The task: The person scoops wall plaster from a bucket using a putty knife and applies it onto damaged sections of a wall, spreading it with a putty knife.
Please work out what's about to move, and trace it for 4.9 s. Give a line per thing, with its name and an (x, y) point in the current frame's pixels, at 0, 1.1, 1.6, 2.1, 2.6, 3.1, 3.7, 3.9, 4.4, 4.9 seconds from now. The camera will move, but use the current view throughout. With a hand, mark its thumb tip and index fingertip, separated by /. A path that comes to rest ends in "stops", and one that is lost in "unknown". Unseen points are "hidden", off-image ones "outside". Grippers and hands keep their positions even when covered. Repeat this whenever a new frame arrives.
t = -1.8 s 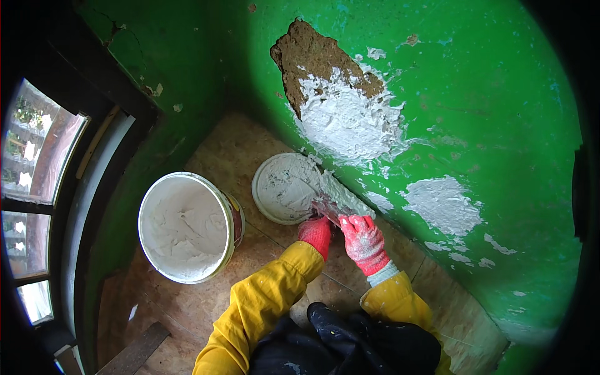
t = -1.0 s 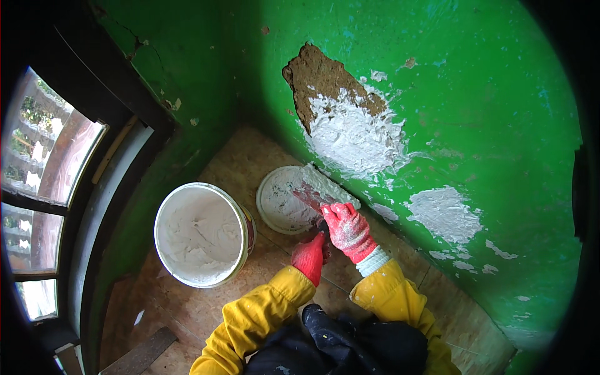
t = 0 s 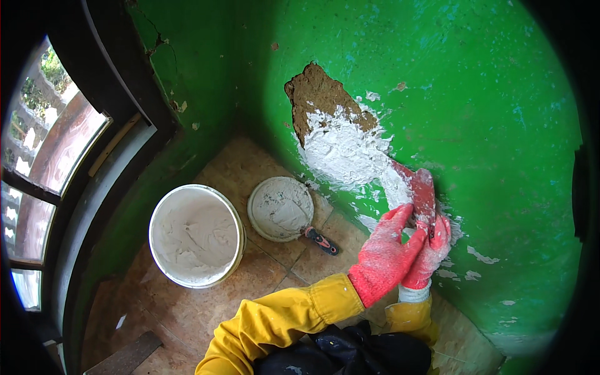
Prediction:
white plaster bucket: (197, 235) (197, 235) (197, 235) (200, 234) (199, 235) (210, 229) (207, 230) (207, 230) (205, 230) (202, 236)
wide red plastic scraper: (410, 192) (302, 239) (289, 256) (281, 266) stops
putty knife with black and orange handle: (307, 232) (307, 232) (307, 232) (311, 229) (315, 222) (254, 222) (186, 211) (186, 204) (180, 212) (173, 220)
left hand: (422, 231)/(407, 207) (278, 291)/(288, 293) (166, 273)/(173, 265) (169, 259)/(164, 252) (164, 251)/(160, 240) (168, 221)/(169, 212) (169, 219)/(166, 212) (169, 218)/(168, 211) (168, 221)/(166, 211) (164, 223)/(165, 214)
right hand: (422, 225)/(430, 215) (354, 263)/(355, 250) (310, 283)/(303, 274) (328, 238)/(331, 229) (330, 228)/(332, 218) (341, 230)/(312, 207) (220, 212)/(217, 206) (220, 211)/(217, 205) (226, 212)/(220, 206) (193, 213)/(199, 206)

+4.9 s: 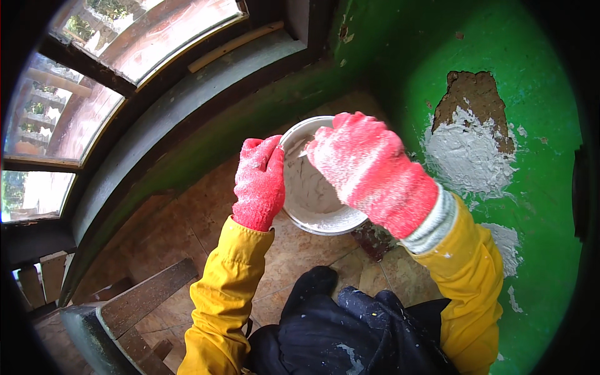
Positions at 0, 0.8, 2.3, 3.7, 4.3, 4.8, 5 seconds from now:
white plaster bucket: (321, 180) (324, 180) (333, 181) (342, 187) (350, 191) (355, 193) (355, 195)
putty knife with black and orange handle: (304, 152) hidden hidden hidden hidden (365, 186) (362, 188)
left hand: (278, 151)/(280, 141) (284, 147)/(285, 137) (292, 167)/(293, 151) (304, 175)/(307, 159) (316, 175)/(318, 156) (325, 179)/(329, 158) (327, 182)/(332, 160)
right hand: (326, 153)/(334, 147) (338, 164)/(336, 155) (338, 203)/(338, 196) (352, 200)/(358, 195) (380, 196)/(380, 189) (372, 203)/(371, 196) (371, 200)/(369, 194)

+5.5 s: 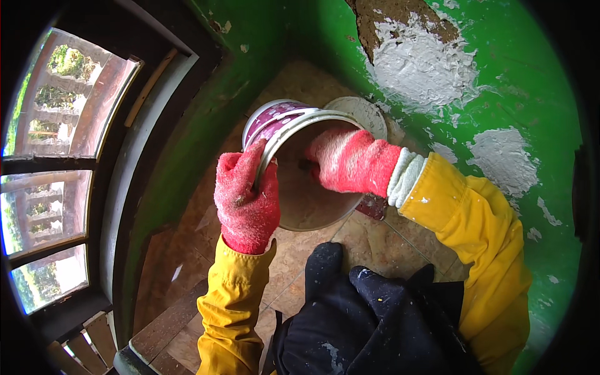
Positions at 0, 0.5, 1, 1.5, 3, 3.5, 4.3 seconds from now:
white plaster bucket: (305, 167) (312, 169) (296, 170) (258, 142) stops
wide red plastic scraper: (373, 206) (373, 206) (373, 206) (373, 206) (398, 181) (392, 180) (377, 171)
putty knife with black and orange handle: (306, 166) (299, 157) (291, 166) (344, 150) (432, 158) (428, 153) (448, 160)
left hand: (266, 166)/(265, 141) (286, 137)/(291, 116) (272, 118)/(277, 108) (209, 114)/(206, 103) (358, 163)/(369, 150) (352, 162)/(362, 150) (334, 166)/(342, 154)
right hand: (318, 166)/(318, 162) (299, 161)/(298, 154) (333, 172)/(319, 167) (399, 143)/(370, 143) (434, 179)/(442, 151) (435, 167)/(441, 151) (442, 196)/(449, 174)

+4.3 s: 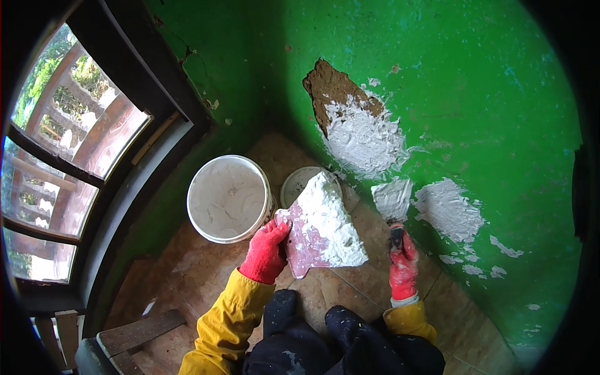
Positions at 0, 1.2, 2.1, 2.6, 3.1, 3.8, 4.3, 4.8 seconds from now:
wide red plastic scraper: (321, 228) (326, 166) (322, 154) (345, 130) (347, 110) (348, 94) (336, 90) (333, 107)
putty knife with black and orange handle: (395, 217) (331, 221) stops
left hand: (285, 222)/(294, 213) (296, 175)/(299, 171) (291, 147)/(293, 152) (309, 123)/(302, 118) (314, 97)/(311, 86) (308, 76)/(301, 65) (281, 85)/(279, 77) (271, 110)/(279, 98)
right hand: (392, 251)/(400, 230) (344, 228)/(345, 221) (352, 265)/(350, 252) (356, 265)/(356, 250) (360, 265)/(359, 251) (353, 265)/(351, 251) (360, 246)/(358, 234) (324, 141)/(318, 128)

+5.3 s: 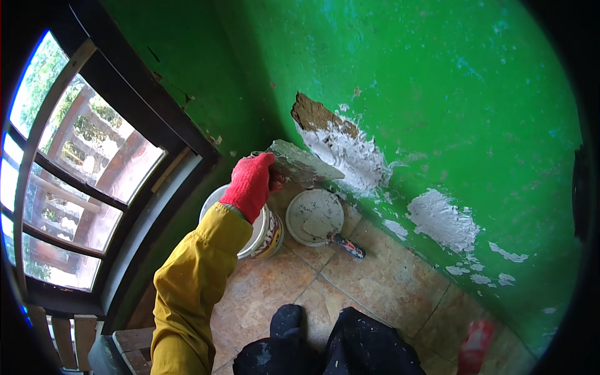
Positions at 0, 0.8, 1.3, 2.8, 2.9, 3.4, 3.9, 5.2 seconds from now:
wide red plastic scraper: (302, 164) (323, 170) (327, 152) (316, 118) (311, 121) (309, 184) (323, 178) (334, 175)
left hand: (273, 154)/(273, 164) (305, 154)/(308, 164) (298, 129)/(300, 133) (275, 107)/(275, 94) (270, 116)/(272, 103) (292, 172)/(295, 175) (313, 171)/(313, 175) (361, 189)/(350, 194)
right hand: (464, 334)/(468, 327) (399, 346)/(402, 336) (397, 345)/(399, 334) (394, 332)/(388, 333) (394, 332)/(388, 333) (387, 341)/(389, 329) (383, 341)/(385, 330) (394, 331)/(396, 319)

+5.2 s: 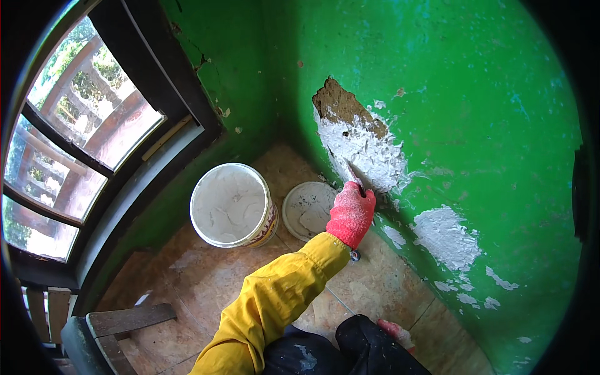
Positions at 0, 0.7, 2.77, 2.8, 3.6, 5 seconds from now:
wide red plastic scraper: (345, 172) (343, 176) (323, 130) (322, 129) (326, 130) (321, 109)
left hand: (371, 192)/(358, 195) (359, 192)/(347, 197) (372, 222)/(370, 218) stops
right hand: (376, 337)/(378, 325) (366, 218)/(367, 203) (334, 126)/(343, 122) (333, 125)/(342, 121) (337, 125)/(346, 119) (335, 110)/(345, 105)

